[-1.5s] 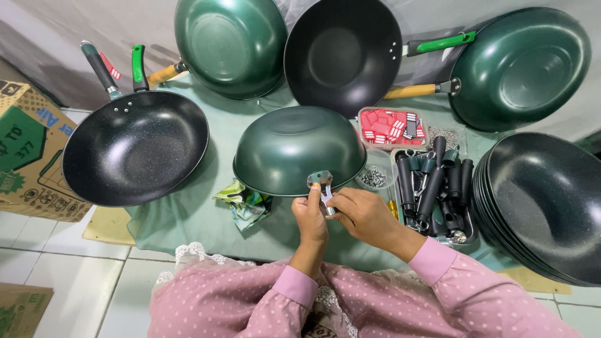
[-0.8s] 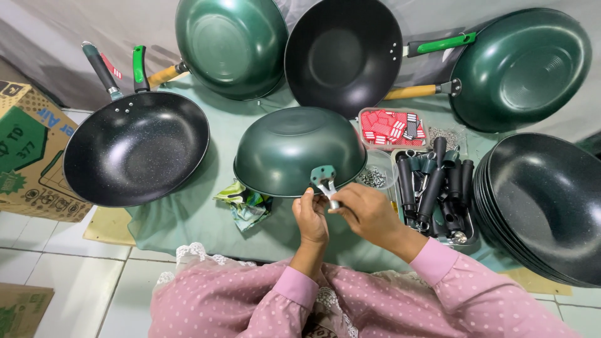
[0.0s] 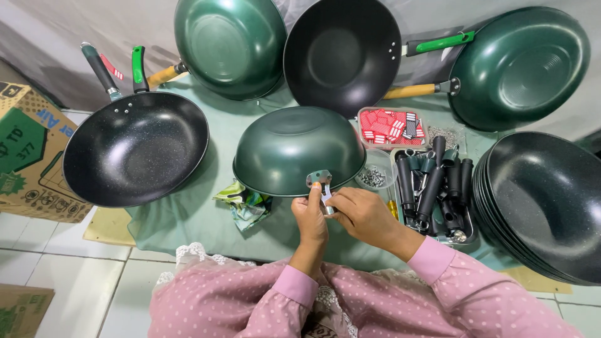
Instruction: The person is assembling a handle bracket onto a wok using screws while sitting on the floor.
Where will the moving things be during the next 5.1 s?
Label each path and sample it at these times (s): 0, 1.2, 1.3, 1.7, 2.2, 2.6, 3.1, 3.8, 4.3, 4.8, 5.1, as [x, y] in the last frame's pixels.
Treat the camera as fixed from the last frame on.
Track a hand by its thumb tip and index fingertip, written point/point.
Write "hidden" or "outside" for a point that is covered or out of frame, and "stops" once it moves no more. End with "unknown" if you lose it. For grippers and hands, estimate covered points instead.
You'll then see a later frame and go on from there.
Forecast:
green and silver handle bracket: [323, 189] [322, 189] [322, 188] [322, 189] [331, 181] [346, 177] [328, 176] [324, 182] [327, 185] [322, 184] [320, 183]
left hand: [316, 186]/[316, 183] [313, 188]/[316, 191] [313, 188]/[316, 193] [311, 183]/[313, 196] [318, 171]/[318, 185] [307, 170]/[311, 181] [301, 168]/[307, 180] [319, 175]/[315, 184] [320, 178]/[317, 186] [315, 176]/[312, 187] [309, 176]/[309, 191]
right hand: [326, 213]/[330, 203] [325, 215]/[329, 205] [326, 213]/[330, 204] [324, 214]/[328, 205] [334, 207]/[335, 196] [346, 197]/[348, 188] [333, 197]/[332, 188] [327, 208]/[328, 199] [334, 211]/[333, 204] [328, 210]/[330, 203] [326, 207]/[326, 200]

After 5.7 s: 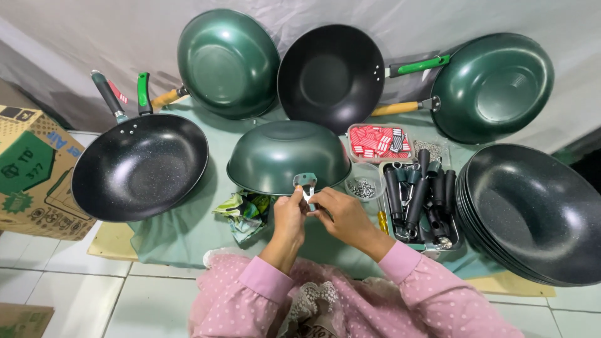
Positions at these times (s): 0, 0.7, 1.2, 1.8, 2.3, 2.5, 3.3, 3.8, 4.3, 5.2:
green and silver handle bracket: [307, 189] [304, 186] [296, 195] [298, 200] [304, 185] [314, 178] [297, 198] [297, 198] [306, 184] [298, 198]
left hand: [298, 186]/[299, 197] [283, 188]/[292, 194] [289, 193]/[290, 195] [291, 197]/[292, 197] [283, 192]/[288, 198] [281, 192]/[286, 198] [292, 197]/[292, 195] [292, 198]/[292, 194] [284, 189]/[286, 198] [293, 195]/[292, 193]
right hand: [311, 211]/[311, 203] [306, 206]/[307, 198] [297, 216]/[297, 208] [299, 222]/[296, 213] [309, 207]/[306, 199] [314, 196]/[317, 191] [301, 217]/[298, 210] [301, 219]/[298, 212] [308, 204]/[308, 198] [302, 217]/[299, 211]

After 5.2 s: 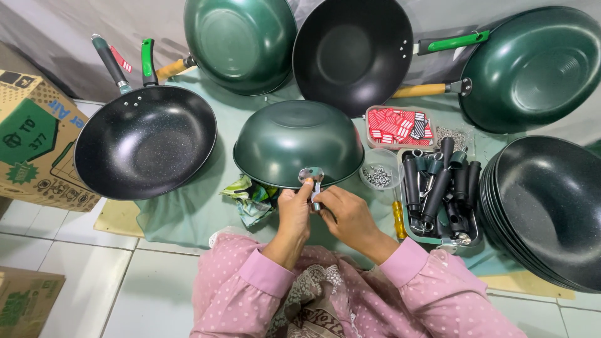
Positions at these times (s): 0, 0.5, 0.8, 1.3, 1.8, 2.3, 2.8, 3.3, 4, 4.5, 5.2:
green wok without handle: [299, 143] [299, 143] [299, 143] [299, 143] [299, 143] [299, 143] [300, 143] [299, 143] [301, 143] [306, 140] [309, 136]
green and silver handle bracket: [315, 185] [314, 186] [315, 185] [328, 169] [315, 183] [315, 184] [315, 184] [315, 185] [316, 183] [319, 179] [322, 180]
left hand: [308, 181]/[307, 179] [307, 183]/[306, 179] [307, 183]/[306, 180] [298, 175]/[301, 184] [309, 181]/[307, 181] [308, 183]/[307, 181] [309, 181]/[308, 180] [309, 180]/[308, 178] [312, 176]/[309, 175] [315, 172]/[312, 171] [318, 172]/[314, 171]
right hand: [319, 207]/[315, 201] [318, 207]/[316, 201] [320, 207]/[315, 201] [328, 190]/[330, 183] [319, 207]/[317, 199] [319, 207]/[316, 201] [320, 208]/[317, 200] [319, 207]/[317, 201] [365, 161]/[364, 157] [391, 159]/[389, 155] [381, 160]/[378, 161]

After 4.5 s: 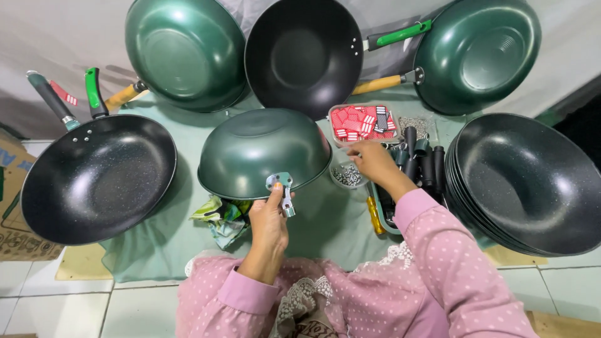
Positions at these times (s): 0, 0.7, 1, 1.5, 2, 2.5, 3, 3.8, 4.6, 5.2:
green wok without handle: [265, 153] [266, 149] [264, 150] [259, 152] [257, 155] [254, 157] [256, 155] [258, 155] [257, 157] [250, 160]
green and silver handle bracket: [284, 191] [286, 191] [287, 190] [285, 188] [280, 189] [277, 194] [278, 195] [278, 194] [278, 193] [271, 195]
left hand: [278, 184]/[276, 184] [280, 184]/[278, 183] [280, 184]/[278, 183] [277, 183]/[276, 183] [273, 184]/[272, 185] [269, 189]/[268, 189] [270, 190]/[270, 190] [269, 188]/[268, 187] [271, 188]/[270, 189] [263, 188]/[263, 190]
right hand: [353, 159]/[351, 156] [346, 160]/[343, 162] [347, 161]/[344, 161] [333, 164]/[329, 165] [299, 208]/[292, 204] [290, 188]/[293, 170] [291, 187]/[288, 177] [291, 188]/[288, 179] [295, 193]/[295, 176] [299, 216]/[303, 211]

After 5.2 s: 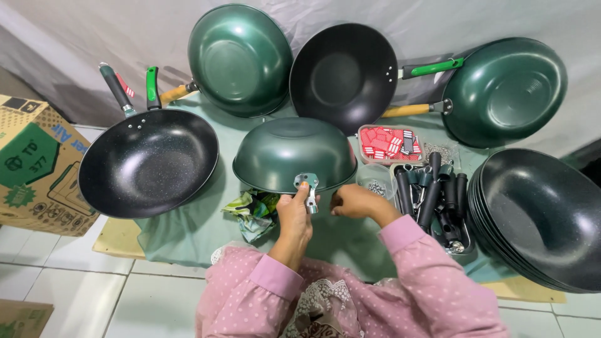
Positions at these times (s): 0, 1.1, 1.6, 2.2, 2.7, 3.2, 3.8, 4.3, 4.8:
right hand: [332, 214]/[336, 210] [316, 176]/[318, 178] [319, 189]/[319, 184] [317, 188]/[324, 188] [320, 181]/[321, 179] [321, 177]/[321, 179] [320, 179]/[322, 179] [319, 179]/[321, 179] [331, 170]/[330, 168]

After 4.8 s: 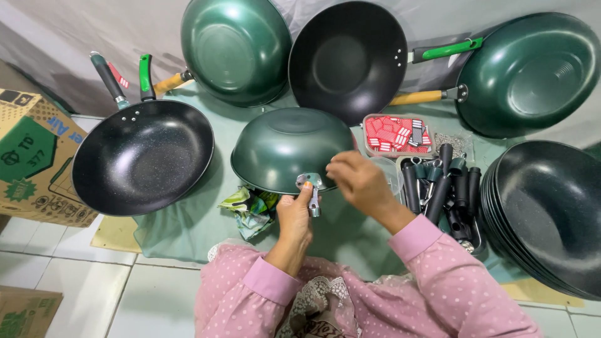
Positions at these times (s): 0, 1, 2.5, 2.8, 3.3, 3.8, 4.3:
right hand: [331, 172]/[330, 169] [386, 171]/[381, 172] [381, 173]/[383, 172] [382, 161]/[382, 158] [338, 173]/[335, 169] [321, 187]/[318, 184] [317, 187]/[315, 185]

